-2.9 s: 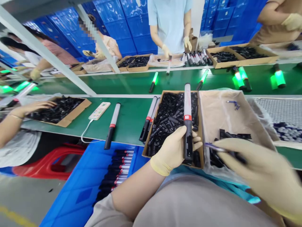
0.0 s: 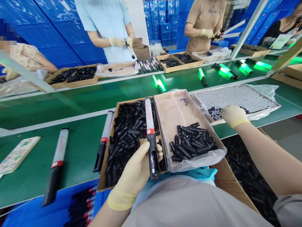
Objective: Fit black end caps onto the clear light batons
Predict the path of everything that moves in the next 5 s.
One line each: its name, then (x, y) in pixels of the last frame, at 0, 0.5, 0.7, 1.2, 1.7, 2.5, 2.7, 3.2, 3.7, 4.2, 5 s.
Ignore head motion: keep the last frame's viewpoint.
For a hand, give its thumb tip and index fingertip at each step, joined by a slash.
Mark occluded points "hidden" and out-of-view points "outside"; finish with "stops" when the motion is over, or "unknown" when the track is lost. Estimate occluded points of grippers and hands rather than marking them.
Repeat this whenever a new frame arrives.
clear light baton with black handle: (151, 137) (155, 134) (160, 134) (154, 133) (149, 134) (147, 138) (147, 139) (146, 140) (110, 146) (94, 157) (125, 147)
small blue battery: (153, 163) (166, 157) hidden hidden hidden hidden hidden hidden hidden hidden hidden
small blue battery: hidden (202, 124) (170, 148) (168, 154) (151, 148) (150, 156) (151, 157) hidden hidden hidden hidden
small blue battery: hidden hidden hidden hidden hidden hidden hidden (153, 165) (121, 164) (105, 174) (132, 169)
left hand: (151, 142)/(158, 144) (159, 141)/(164, 139) (165, 141)/(168, 139) (160, 139)/(163, 138) (147, 135)/(153, 133) (146, 140)/(153, 140) (146, 141)/(154, 141) (149, 147)/(157, 142) (110, 151)/(119, 147) (96, 163)/(105, 157) (126, 153)/(133, 152)
right hand: (222, 113)/(222, 116) (198, 129)/(200, 126) (171, 152)/(172, 155) (172, 163)/(164, 149) (189, 136)/(184, 119) (223, 112)/(224, 115) unknown

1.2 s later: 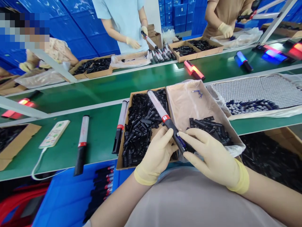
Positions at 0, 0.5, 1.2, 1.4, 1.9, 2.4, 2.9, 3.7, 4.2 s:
clear light baton with black handle: (168, 122) (162, 122) (161, 126) (161, 127) (159, 128) (126, 130) (112, 139) (139, 133) (136, 127)
black battery cover: hidden hidden hidden hidden hidden hidden hidden (148, 138) (144, 153)
small blue battery: (182, 143) (164, 136) (163, 143) (164, 144) hidden hidden hidden hidden hidden
small blue battery: hidden hidden hidden hidden (167, 151) (136, 147) (122, 155) (145, 153) hidden
left hand: (174, 128)/(177, 127) (160, 123)/(166, 122) (159, 128)/(167, 129) (160, 129)/(168, 129) (163, 134)/(170, 131) (126, 135)/(134, 132) (114, 145)/(121, 140) (140, 138)/(146, 138) (138, 135)/(145, 130)
right hand: (186, 151)/(177, 138) (205, 127)/(200, 109) (243, 106)/(243, 109) unknown

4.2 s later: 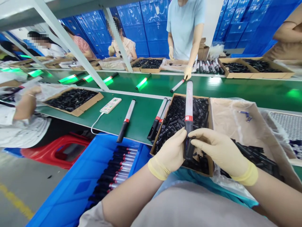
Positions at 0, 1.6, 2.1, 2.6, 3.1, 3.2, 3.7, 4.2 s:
clear light baton with black handle: (189, 121) (227, 88) hidden hidden hidden hidden hidden hidden
clear light baton with black handle: (126, 121) (125, 117) (154, 122) (193, 128) (204, 130) (204, 128) (204, 125) (203, 125)
small blue battery: hidden hidden hidden hidden (271, 152) (243, 148) (236, 149) (291, 150)
left hand: (190, 128)/(196, 127) (130, 121)/(129, 119) unknown
right hand: (192, 140)/(187, 137) (229, 93)/(230, 95) unknown

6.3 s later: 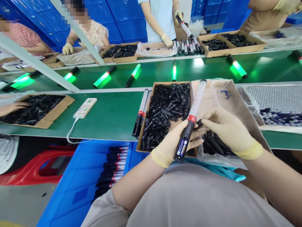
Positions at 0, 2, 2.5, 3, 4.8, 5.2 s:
clear light baton with black handle: (192, 120) hidden (187, 112) (188, 119) (190, 114) (192, 116)
black battery cover: (200, 123) (167, 110) (176, 133) (182, 134) (187, 134) (188, 136)
left hand: (188, 120)/(196, 125) (175, 114)/(169, 123) (192, 113)/(192, 120) (193, 113)/(193, 121) (196, 111)/(195, 120) (195, 112)/(195, 120)

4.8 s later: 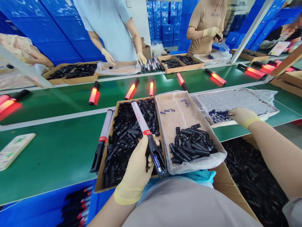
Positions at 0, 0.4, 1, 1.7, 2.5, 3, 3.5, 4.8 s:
clear light baton with black handle: (148, 137) (152, 137) (153, 138) (147, 135) (153, 144) (155, 144) (154, 146) (128, 143)
black battery cover: (147, 160) (150, 160) (154, 160) (148, 155) (149, 165) (150, 165) (151, 167) (133, 159)
small blue battery: (157, 163) (160, 163) (170, 158) hidden hidden hidden hidden hidden
small blue battery: hidden hidden (174, 154) (163, 154) (161, 166) (163, 166) (164, 169) hidden
left hand: (152, 133)/(156, 141) (152, 133)/(157, 140) (157, 134)/(160, 141) (151, 132)/(158, 140) (153, 137)/(156, 148) (154, 138)/(161, 148) (154, 138)/(159, 145) (125, 136)/(133, 140)
right hand: (227, 116)/(230, 116) (224, 115)/(226, 118) (180, 155)/(177, 155) (170, 166)/(162, 153) (221, 119)/(221, 120) (220, 119)/(220, 120) (216, 115)/(219, 116) (144, 164)/(139, 160)

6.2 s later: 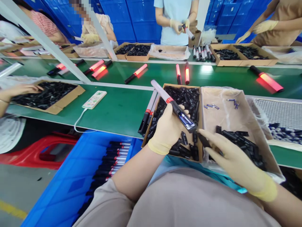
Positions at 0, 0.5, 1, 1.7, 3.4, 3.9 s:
clear light baton with black handle: (173, 105) (193, 112) (195, 111) (182, 104) hidden hidden
clear light baton with black handle: (148, 112) (148, 112) (148, 112) (148, 112) (179, 109) (200, 114)
black battery cover: (204, 141) (199, 143) (199, 144) (189, 129) hidden hidden
left hand: (171, 103)/(179, 106) (191, 114)/(199, 120) (196, 115)/(202, 118) (194, 113)/(189, 104) (180, 115)/(183, 116) (205, 119)/(202, 125)
right hand: (206, 147)/(198, 131) (202, 142)/(203, 134) (203, 139)/(200, 133) (188, 134)/(187, 115) (280, 131)/(283, 134) (279, 131)/(280, 136)

